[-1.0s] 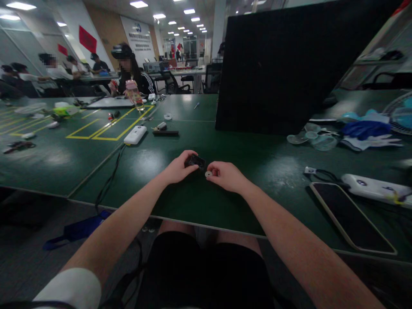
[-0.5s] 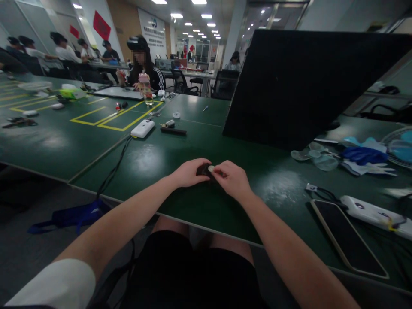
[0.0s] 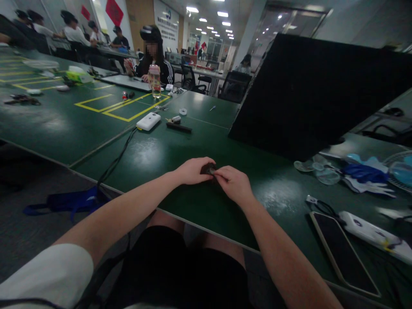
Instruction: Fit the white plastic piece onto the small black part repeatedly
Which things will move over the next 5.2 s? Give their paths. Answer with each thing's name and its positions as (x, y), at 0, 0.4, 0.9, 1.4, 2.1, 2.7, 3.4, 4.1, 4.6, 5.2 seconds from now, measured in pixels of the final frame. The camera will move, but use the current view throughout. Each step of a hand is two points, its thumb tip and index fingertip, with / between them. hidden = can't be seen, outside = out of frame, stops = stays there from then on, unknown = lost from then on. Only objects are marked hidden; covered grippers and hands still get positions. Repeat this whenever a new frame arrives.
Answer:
small black plastic housing: (208, 169) (209, 166) (206, 162) (207, 167) (209, 169) (208, 169) (196, 160) (175, 148) (162, 140) (216, 159)
small white plastic gear disc: (212, 171) (209, 166) (206, 162) (210, 169) (211, 170) (211, 170) (198, 161) hidden hidden hidden
white pointed plastic piece: hidden (226, 170) (218, 172) (222, 170) (218, 171) (220, 170) (206, 163) (154, 151) (165, 151) hidden
left hand: (212, 177)/(216, 165) (209, 171)/(210, 159) (205, 166)/(207, 155) (210, 173)/(212, 162) (211, 176)/(212, 164) (211, 175)/(212, 164) (198, 167)/(199, 155) (147, 152)/(154, 142) (164, 137)/(159, 133) (222, 162)/(218, 153)
right hand: (217, 175)/(212, 175) (237, 166)/(239, 167) (221, 175)/(220, 164) (227, 170)/(226, 165) (222, 171)/(220, 170) (225, 169)/(224, 167) (230, 166)/(227, 170) (231, 166)/(228, 172) (232, 166)/(230, 175) (248, 159)/(239, 170)

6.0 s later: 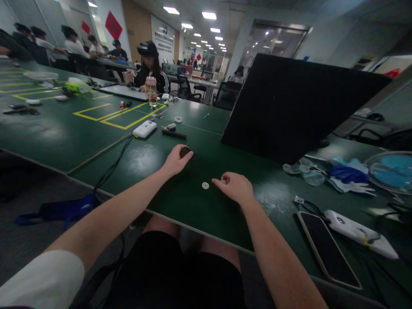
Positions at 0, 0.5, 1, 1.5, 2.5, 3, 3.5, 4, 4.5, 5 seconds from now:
small black plastic housing: (185, 152) (196, 161) (198, 168) (200, 172) stops
small white plastic gear disc: (205, 185) (205, 185) (209, 183) (210, 174) (201, 172) stops
white pointed plastic piece: hidden hidden hidden hidden (220, 177) (223, 174) (212, 176) stops
left hand: (192, 151)/(189, 147) (197, 167)/(198, 155) (198, 173)/(200, 161) (203, 179)/(206, 168) (201, 176)/(203, 165) (201, 176)/(203, 165) stops
right hand: (213, 180)/(222, 182) (213, 181)/(210, 177) (207, 186)/(209, 183) (211, 175)/(210, 175) (218, 181)/(217, 167) (219, 176)/(221, 168) (211, 180)/(211, 172) (213, 177)/(211, 175) (225, 164)/(222, 176) (239, 161)/(229, 175)

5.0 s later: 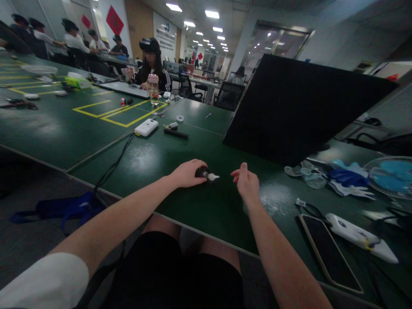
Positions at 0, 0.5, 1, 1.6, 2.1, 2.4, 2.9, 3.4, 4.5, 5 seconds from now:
small black plastic housing: (202, 173) (202, 172) (202, 173) (202, 172) (198, 168) (195, 164) (155, 152) (167, 144) (220, 174) (170, 136)
small white plastic gear disc: (205, 174) (205, 174) (204, 175) (204, 174) (200, 169) (197, 166) hidden hidden (172, 145) hidden
white pointed plastic piece: (212, 177) (212, 176) (211, 176) (212, 175) (207, 174) (204, 170) (160, 155) (168, 154) hidden hidden
left hand: (205, 180)/(207, 168) (204, 180)/(206, 168) (202, 179)/(205, 168) (203, 179)/(205, 166) (202, 174)/(205, 164) (196, 170)/(199, 159) (156, 158)/(163, 148) (168, 143)/(164, 136) (223, 180)/(223, 169) (173, 138)/(169, 128)
right hand: (243, 163)/(232, 176) (241, 163)/(231, 177) (240, 163)/(230, 177) (239, 163)/(229, 177) (242, 163)/(232, 177) (241, 164)/(231, 177) (238, 164)/(229, 173) stops

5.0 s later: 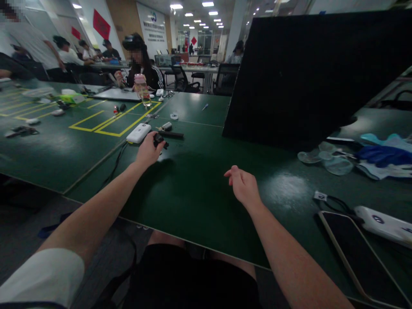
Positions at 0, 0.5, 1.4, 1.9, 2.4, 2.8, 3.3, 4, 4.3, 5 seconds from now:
small black plastic housing: (160, 141) (164, 144) (234, 180) (183, 159) (193, 169) (194, 166) (199, 170) (204, 176) (205, 177) (203, 172)
small white plastic gear disc: hidden hidden hidden hidden hidden hidden hidden (216, 174) (210, 178) (204, 172)
white pointed plastic piece: hidden hidden hidden hidden (228, 181) hidden hidden hidden hidden (220, 189)
left hand: (163, 143)/(158, 133) (168, 146)/(163, 139) (236, 189)/(234, 177) (188, 163)/(187, 154) (196, 175)/(199, 161) (196, 172)/(197, 158) (199, 174)/(199, 162) (208, 183)/(208, 171) (211, 185)/(211, 173) (203, 176)/(202, 165)
right hand: (233, 166)/(225, 177) (234, 166)/(226, 177) (250, 159)/(237, 172) (209, 189)/(209, 182) (221, 183)/(221, 176) (223, 182)/(226, 179) (226, 184)/(230, 182) (217, 175)/(215, 172) (213, 179)/(210, 178) (225, 180)/(232, 175)

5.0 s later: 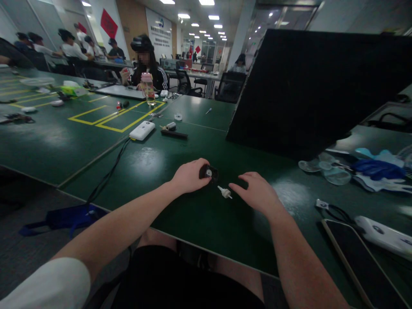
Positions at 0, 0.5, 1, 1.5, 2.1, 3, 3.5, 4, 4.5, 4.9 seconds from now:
small black plastic housing: (209, 173) (208, 173) (209, 178) (208, 175) (210, 174) (207, 172) (158, 158) (153, 149) (150, 142) (189, 154)
small white plastic gear disc: (209, 173) (208, 173) (213, 179) (213, 177) (214, 176) (211, 174) (160, 158) (156, 160) (152, 162) hidden
white pointed plastic piece: (225, 192) (225, 188) (229, 175) (219, 177) (222, 176) (220, 175) (169, 160) (148, 156) hidden hidden
left hand: (209, 177)/(208, 166) (208, 177)/(208, 166) (212, 184)/(213, 172) (213, 183)/(213, 171) (213, 181)/(213, 169) (212, 180)/(211, 167) (162, 164)/(161, 152) (136, 160)/(146, 150) (150, 141)/(144, 136) (191, 158)/(189, 148)
right hand: (230, 183)/(236, 179) (220, 189)/(219, 185) (227, 176)/(226, 171) (219, 179)/(217, 174) (221, 178)/(219, 175) (224, 175)/(224, 172) (238, 169)/(232, 172) stops

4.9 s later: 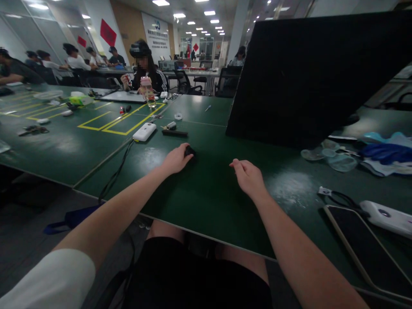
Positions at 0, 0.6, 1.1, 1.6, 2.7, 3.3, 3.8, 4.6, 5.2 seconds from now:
small black plastic housing: (189, 151) (233, 172) (200, 154) (206, 161) (211, 172) (211, 170) (210, 169) (210, 169) (212, 163)
white pointed plastic piece: hidden hidden (219, 182) (227, 177) (223, 172) (226, 166) (221, 168) (219, 170) (220, 166)
left hand: (192, 155)/(189, 145) (235, 179)/(235, 168) (203, 154)/(199, 146) (207, 166)/(206, 152) (216, 178)/(219, 167) (215, 175)/(216, 164) (215, 176)/(214, 165) (214, 175)/(214, 163) (215, 171)/(212, 159)
right hand: (234, 159)/(230, 166) (246, 155)/(233, 162) (213, 185)/(211, 179) (223, 177)/(221, 175) (219, 171)/(215, 169) (222, 166)/(222, 167) (221, 166)/(219, 166) (221, 168)/(219, 170) (219, 168)/(219, 165)

